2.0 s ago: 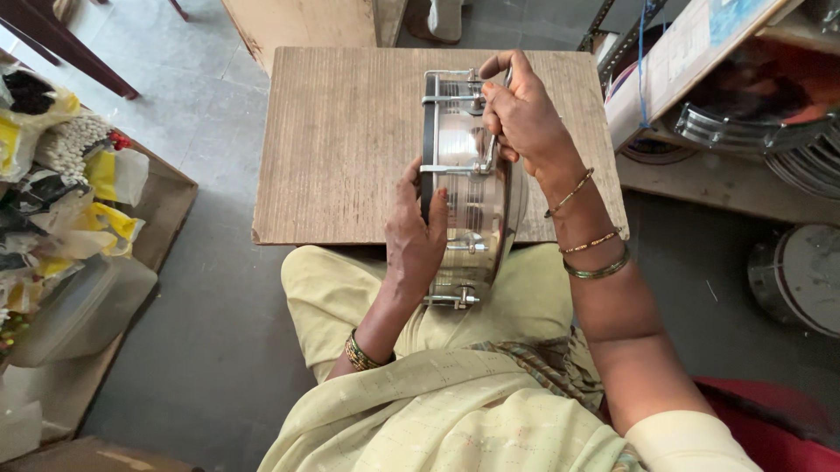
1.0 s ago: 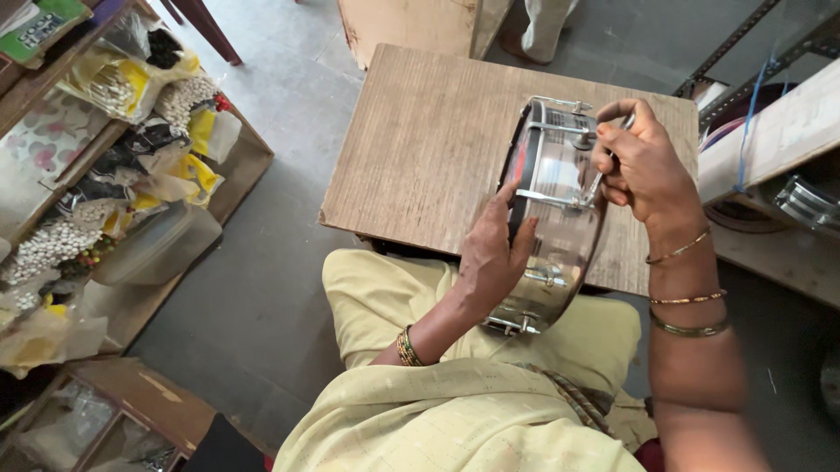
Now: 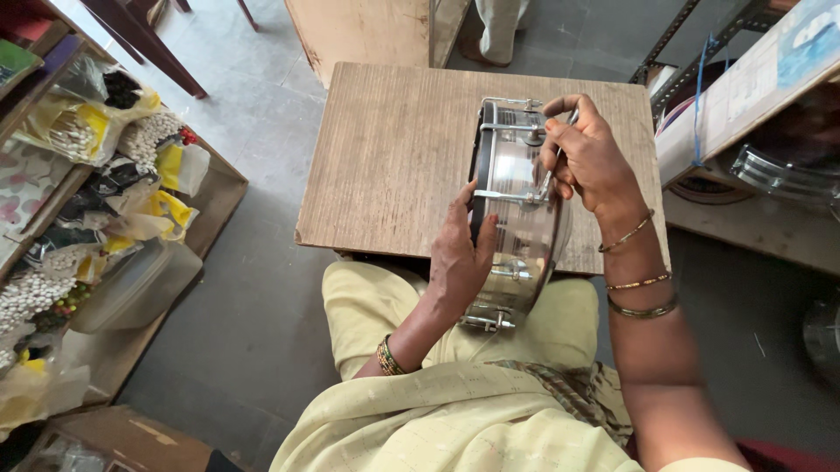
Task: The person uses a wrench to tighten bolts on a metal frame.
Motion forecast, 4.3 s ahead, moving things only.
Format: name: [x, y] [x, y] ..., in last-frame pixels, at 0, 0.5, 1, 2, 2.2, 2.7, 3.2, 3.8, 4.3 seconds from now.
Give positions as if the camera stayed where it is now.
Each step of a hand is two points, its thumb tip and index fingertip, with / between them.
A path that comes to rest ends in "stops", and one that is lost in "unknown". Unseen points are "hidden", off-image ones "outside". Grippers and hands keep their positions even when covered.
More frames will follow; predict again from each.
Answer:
chrome snare drum: [517, 214] [516, 220] [519, 219] [525, 208] [521, 207] [527, 196] [526, 205] [545, 219] [546, 229]
silver open-ended wrench: [558, 153] [556, 155] [562, 152] [574, 158] [609, 155] [587, 198] [578, 177] [675, 202] [638, 208]
left hand: [491, 216]/[471, 179] [491, 219]/[471, 183] [495, 215]/[477, 179] [500, 221]/[483, 185] [497, 222]/[481, 185] [513, 240]/[495, 189] [508, 237]/[490, 191] [527, 259]/[507, 204] [537, 266]/[504, 194]
right hand: [551, 120]/[548, 114] [550, 121]/[545, 115] [559, 120]/[554, 113] [575, 120]/[570, 111] [617, 128]/[619, 114] [579, 184]/[587, 164] [575, 154]/[577, 131] [705, 181]/[714, 172] [635, 202]/[661, 185]

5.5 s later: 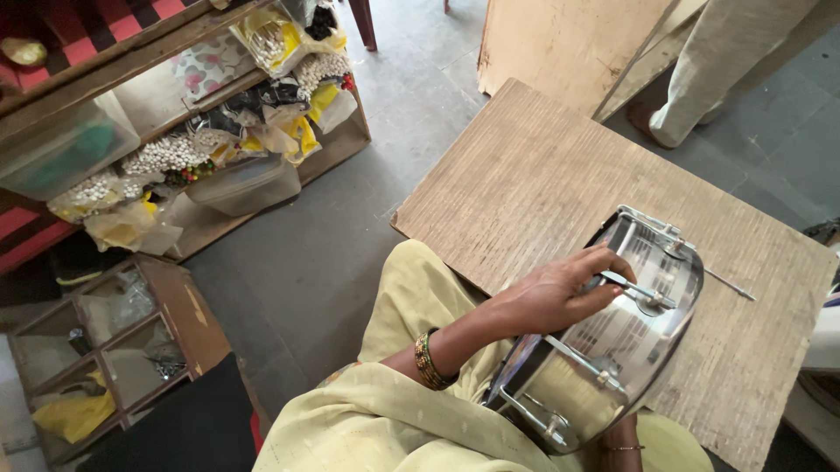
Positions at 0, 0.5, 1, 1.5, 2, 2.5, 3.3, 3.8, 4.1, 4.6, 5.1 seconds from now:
chrome snare drum: [604, 334] [575, 331] [602, 308] [628, 319] [663, 283] [663, 290] [665, 287] [662, 293] [659, 294] [662, 291] [666, 287]
silver open-ended wrench: hidden hidden hidden hidden [715, 387] [806, 399] [755, 313] [759, 284] [801, 293] [767, 288] [810, 292]
left hand: [619, 295]/[628, 278] [563, 276]/[575, 261] [560, 302]/[577, 289] [574, 317]/[610, 306] [642, 274]/[669, 252] [649, 275]/[633, 238] [650, 284]/[634, 250] [644, 288]/[633, 253] [641, 288]/[631, 252] [641, 289]/[631, 253] [641, 277]/[633, 240]
right hand: [605, 349]/[595, 349] [607, 344]/[594, 344] [641, 309]/[626, 299] [658, 317]/[642, 307] [726, 381]/[708, 375] outside [758, 306]/[786, 299] [792, 253]/[802, 239] [822, 266]/outside [782, 262]/[802, 244] [819, 272]/outside

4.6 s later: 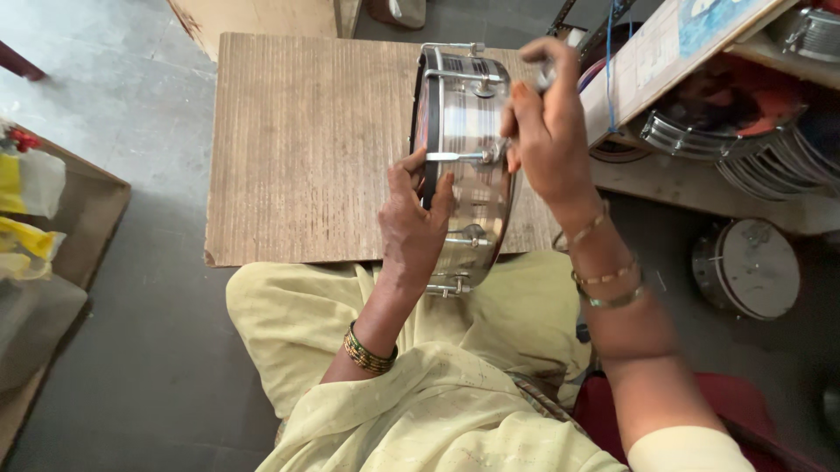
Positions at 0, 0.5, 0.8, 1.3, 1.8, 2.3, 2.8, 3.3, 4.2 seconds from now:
silver open-ended wrench: [522, 115] [546, 102] [523, 147] [509, 99] [521, 129] [507, 96] [516, 139] [510, 92] [508, 98]
right hand: [518, 88]/[522, 64] [542, 82]/[555, 51] [516, 138]/[533, 110] [517, 46]/[512, 22] [515, 113]/[528, 90] [510, 49]/[508, 25] [496, 140]/[520, 116] [509, 50]/[508, 21] [502, 56]/[495, 42]

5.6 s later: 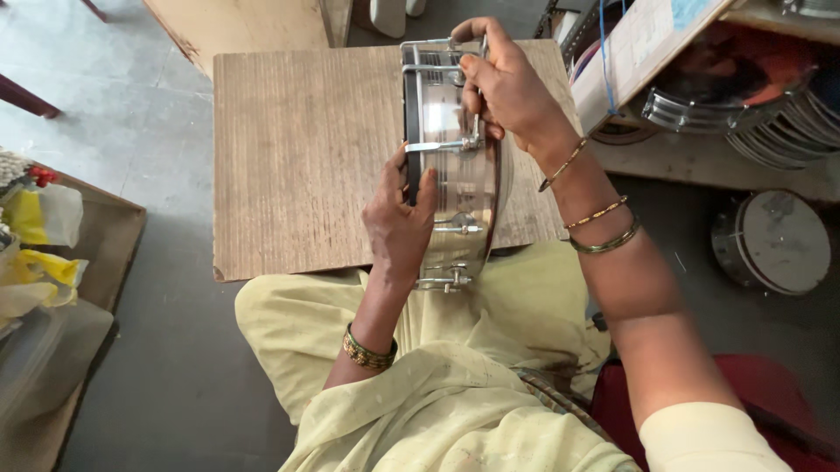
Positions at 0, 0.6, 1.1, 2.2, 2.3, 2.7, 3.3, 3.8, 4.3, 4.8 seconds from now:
silver open-ended wrench: [479, 93] [491, 138] [480, 88] [488, 98] [510, 90] [499, 133] [508, 93] [495, 129] [463, 95] [476, 148]
left hand: [431, 169]/[407, 142] [434, 168]/[411, 138] [430, 169]/[408, 142] [431, 170]/[409, 145] [430, 170]/[408, 144] [432, 171]/[407, 141] [429, 171]/[405, 142] [432, 175]/[407, 145] [417, 160]/[396, 137] [428, 190]/[406, 166]
right hand: [467, 57]/[458, 37] [494, 130]/[501, 108] [464, 59]/[456, 31] [482, 53]/[477, 20] [510, 53]/[519, 10] [495, 115]/[504, 78] [501, 55]/[511, 9] [491, 120]/[502, 84] [461, 59]/[478, 13] [470, 132]/[477, 84]

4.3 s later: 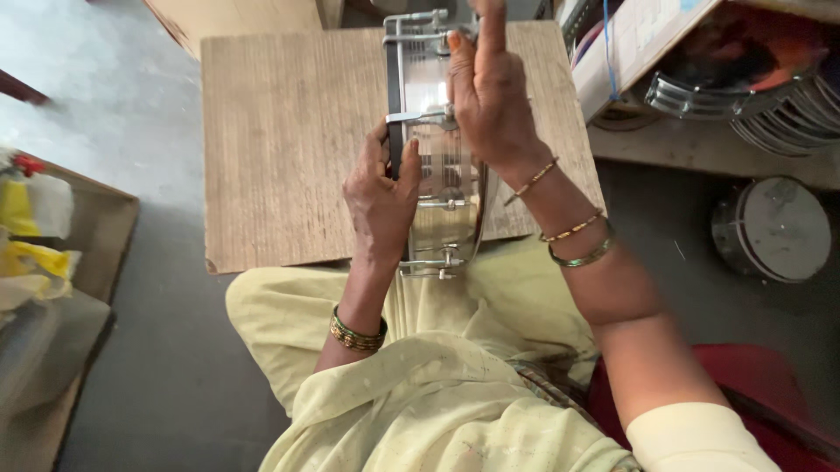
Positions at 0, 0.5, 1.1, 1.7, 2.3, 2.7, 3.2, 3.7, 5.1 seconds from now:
chrome snare drum: [436, 144] [447, 160] [452, 182] [439, 175] [443, 161] [400, 163] [455, 137] [489, 148] [446, 164]
silver open-ended wrench: [461, 79] [474, 134] [480, 233] [568, 182] [515, 220] [499, 232] hidden hidden [543, 182]
left hand: [414, 147]/[392, 124] [425, 179]/[402, 153] [459, 126]/[424, 81] [452, 116]/[435, 81] [426, 76]/[405, 47] [312, 104]/[283, 92] [422, 59]/[383, 37] [527, 87]/[507, 42] [427, 155]/[403, 106]
right hand: [458, 40]/outside [468, 118]/[475, 66] [476, 231]/[480, 211] [579, 168]/[611, 122] [482, 239]/[486, 244] [493, 197]/[492, 203] [499, 219]/[498, 219] [480, 247]/[478, 249] [553, 165]/[546, 162]

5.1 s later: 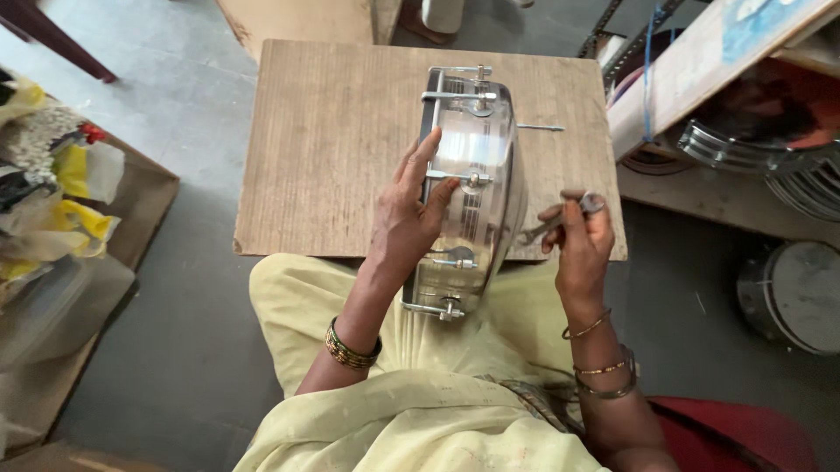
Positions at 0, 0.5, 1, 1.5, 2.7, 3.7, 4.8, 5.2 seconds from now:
silver open-ended wrench: [559, 220] [552, 186] [515, 216] [540, 124] [510, 193] [519, 184] [506, 132] [520, 180]
left hand: [450, 180]/[433, 132] [441, 173]/[429, 124] [444, 175]/[431, 124] [436, 175]/[424, 126] [444, 175]/[427, 125] [443, 175]/[428, 126] [445, 200]/[415, 170] [447, 201]/[417, 171]
right hand: [571, 205]/[565, 201] [567, 166]/[591, 148] [507, 194]/[520, 188] [545, 98]/[556, 76] [498, 193]/[510, 170] [509, 177]/[538, 151] [501, 106]/[508, 74] [509, 182]/[522, 152]

